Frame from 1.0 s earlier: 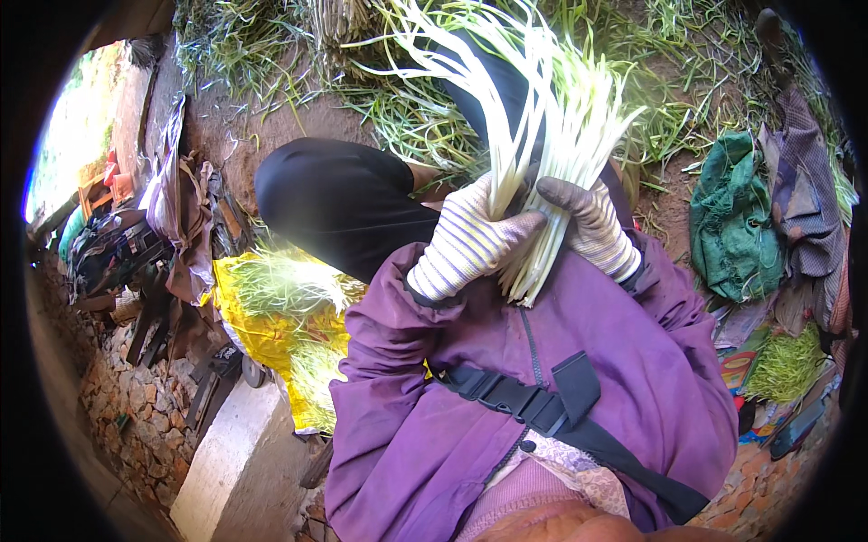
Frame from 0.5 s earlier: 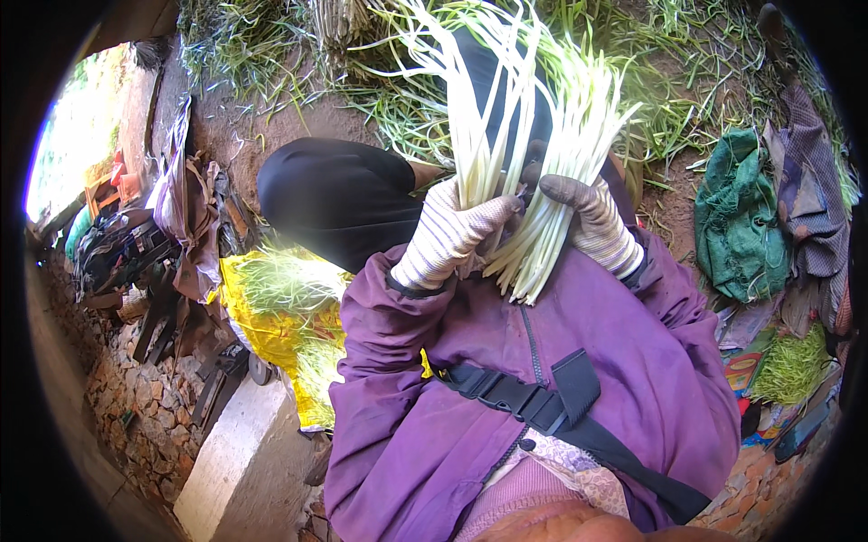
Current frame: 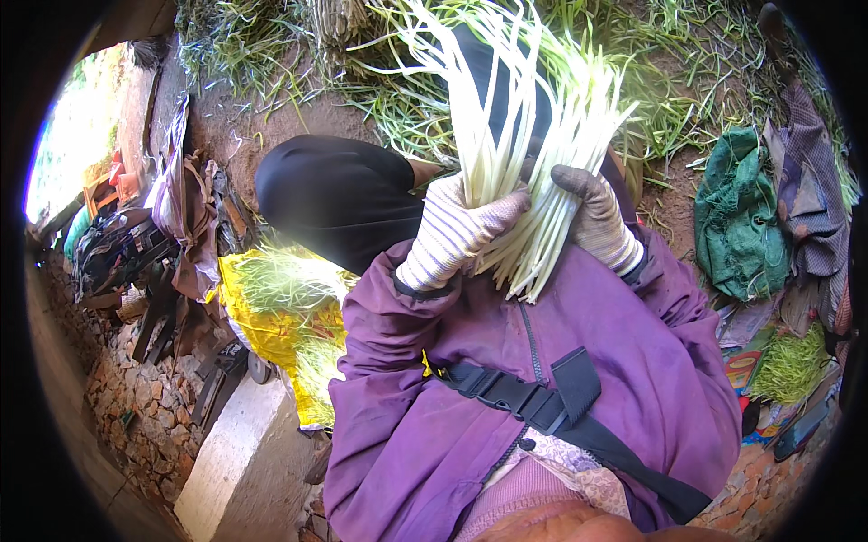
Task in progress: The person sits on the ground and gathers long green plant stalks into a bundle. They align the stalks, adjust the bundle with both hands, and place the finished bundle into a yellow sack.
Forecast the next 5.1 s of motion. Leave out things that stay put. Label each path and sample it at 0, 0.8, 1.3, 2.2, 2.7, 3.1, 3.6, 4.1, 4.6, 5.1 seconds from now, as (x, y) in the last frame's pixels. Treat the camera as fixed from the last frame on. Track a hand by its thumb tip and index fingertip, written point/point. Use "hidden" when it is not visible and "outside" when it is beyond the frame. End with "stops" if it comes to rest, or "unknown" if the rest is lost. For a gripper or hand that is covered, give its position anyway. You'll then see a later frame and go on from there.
loose bunch of long pale stalks: (487, 138) (485, 139) (485, 139) (502, 129) (508, 132) (507, 133) (510, 137) (507, 139) (509, 136) (474, 135)
left hand: (525, 197)/(524, 179) (521, 191)/(522, 173) (520, 202)/(513, 196) (532, 178)/(531, 159) (540, 174)/(540, 161) (543, 183)/(541, 168) (538, 191)/(535, 179) (540, 192)/(538, 177) (538, 186)/(536, 183) (506, 183)/(509, 180)
right hand: (561, 173)/(535, 144) (556, 177)/(534, 146) (555, 176)/(541, 149) (552, 177)/(536, 155) (555, 180)/(535, 163) (554, 179)/(536, 166) (558, 171)/(545, 151) (556, 176)/(538, 166) (559, 177)/(541, 167) (563, 173)/(546, 154)

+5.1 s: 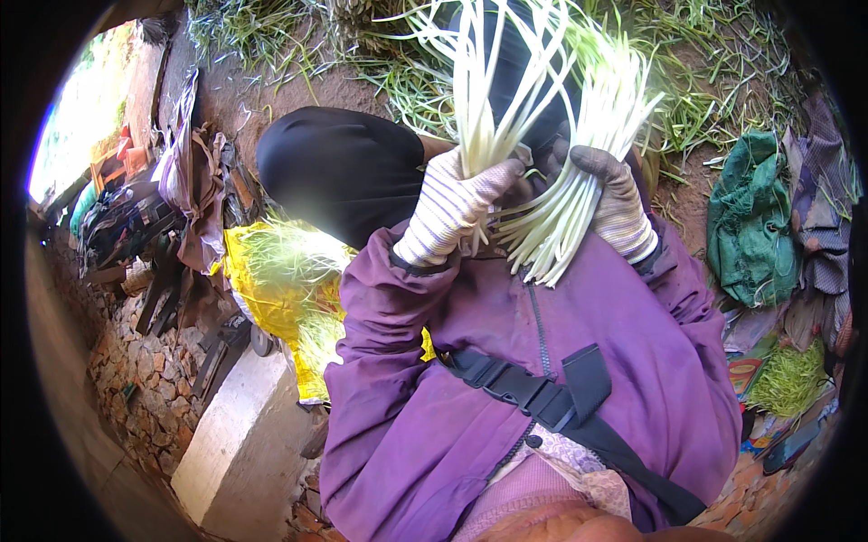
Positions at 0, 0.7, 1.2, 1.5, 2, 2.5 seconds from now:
loose bunch of long pale stalks: (488, 112) (513, 113) (508, 118) (494, 112) (515, 117) (367, 92)
thick bundle of pale green stalks: (595, 145) (596, 139) (594, 144) (594, 143) (604, 141) (618, 133)
left hand: (520, 164)/(523, 161) (534, 175)/(538, 164) (532, 188)/(532, 163) (521, 180)/(526, 163) (543, 191)/(542, 165) (378, 131)/(408, 115)
right hand: (579, 158)/(562, 137) (578, 155)/(561, 142) (571, 155)/(554, 132) (569, 155)/(555, 130) (586, 155)/(565, 126) (610, 155)/(579, 122)

